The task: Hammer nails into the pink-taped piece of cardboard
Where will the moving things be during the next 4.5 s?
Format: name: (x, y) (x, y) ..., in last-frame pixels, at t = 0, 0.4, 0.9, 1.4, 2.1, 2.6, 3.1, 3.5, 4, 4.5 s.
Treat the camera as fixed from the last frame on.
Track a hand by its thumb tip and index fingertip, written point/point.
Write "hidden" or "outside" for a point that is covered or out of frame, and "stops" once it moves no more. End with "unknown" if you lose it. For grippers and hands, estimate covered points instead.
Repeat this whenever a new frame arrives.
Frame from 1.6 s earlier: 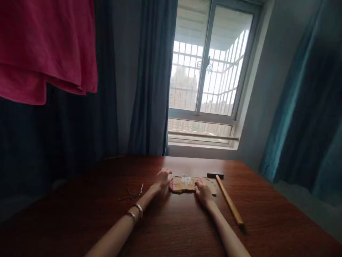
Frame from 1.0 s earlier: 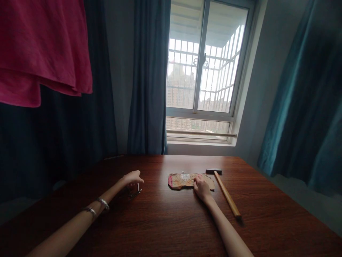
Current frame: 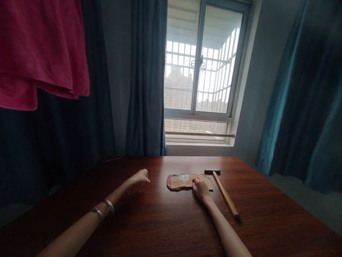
metal nail: (148, 180) (173, 175) (185, 177) (186, 179) (192, 179) (190, 177) (185, 174) stops
left hand: (149, 183)/(146, 184) (174, 177)/(172, 180) (186, 179)/(186, 181) unknown
right hand: (195, 183)/(192, 182) (193, 179)/(189, 178) (186, 181)/(185, 181) (186, 181)/(185, 179) (193, 177)/(192, 178) (192, 178)/(190, 178) (187, 174)/(185, 173) (186, 175)/(184, 174) (185, 176)/(184, 177) (186, 176)/(184, 177)

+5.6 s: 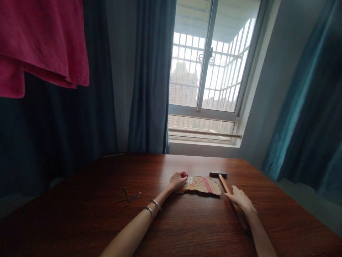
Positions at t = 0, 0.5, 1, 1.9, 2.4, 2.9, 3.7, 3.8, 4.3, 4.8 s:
wooden-handled hammer: (231, 198) (230, 197) (226, 192) (217, 181) (209, 188) (209, 191) stops

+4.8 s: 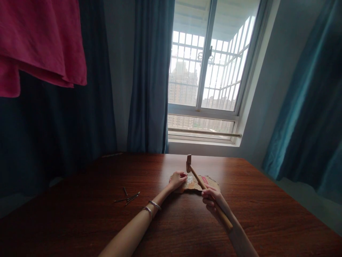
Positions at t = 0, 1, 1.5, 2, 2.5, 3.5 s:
wooden-handled hammer: (206, 191) (205, 192) (205, 191) (206, 191) (206, 191) (227, 194)
right hand: (203, 192)/(202, 187) (202, 191)/(203, 189) (203, 190)/(203, 188) (204, 190)/(203, 187) (204, 190)/(205, 189) (224, 191)/(224, 186)

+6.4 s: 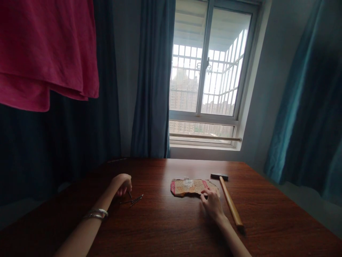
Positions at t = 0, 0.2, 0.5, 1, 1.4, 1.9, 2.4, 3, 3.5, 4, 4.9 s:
metal nail: hidden (129, 195) (132, 192) (162, 181) (193, 186) (195, 191) (196, 191) (199, 190) (196, 184) (191, 181) (190, 181)
right hand: (205, 194)/(201, 195) (204, 194)/(201, 195) (204, 195)/(201, 196) (203, 195)/(199, 194) (196, 192)/(194, 190) (196, 194)/(195, 192) (196, 194)/(195, 191) (199, 192)/(198, 190) (197, 184)/(195, 184) (192, 180)/(190, 179) (192, 181)/(190, 181)

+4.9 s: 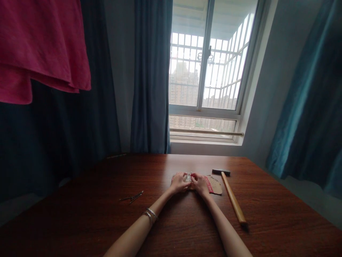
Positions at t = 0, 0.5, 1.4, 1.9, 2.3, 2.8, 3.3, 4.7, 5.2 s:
wooden-handled hammer: (231, 196) (231, 196) (231, 196) (231, 196) (231, 196) (230, 193) (220, 181) (208, 193) (208, 194)
left hand: (190, 182)/(187, 176) (191, 175)/(189, 173) stops
right hand: (193, 177)/(190, 176) (193, 177)/(190, 178) (193, 178)/(191, 179) (212, 178)/(212, 173) (230, 189)/(235, 190) (229, 190)/(230, 192) (217, 178)/(217, 178) (207, 190)/(203, 187) (207, 190)/(203, 186)

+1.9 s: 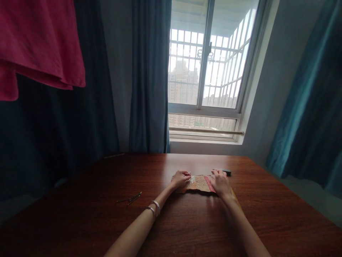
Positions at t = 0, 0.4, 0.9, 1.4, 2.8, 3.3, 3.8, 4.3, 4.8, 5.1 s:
wooden-handled hammer: (232, 196) (232, 196) (231, 194) (221, 181) (209, 195) stops
right hand: (213, 179)/(213, 173) (231, 189)/(236, 190) (230, 191)/(231, 193) (218, 179)/(218, 179) (208, 191)/(203, 188) stops

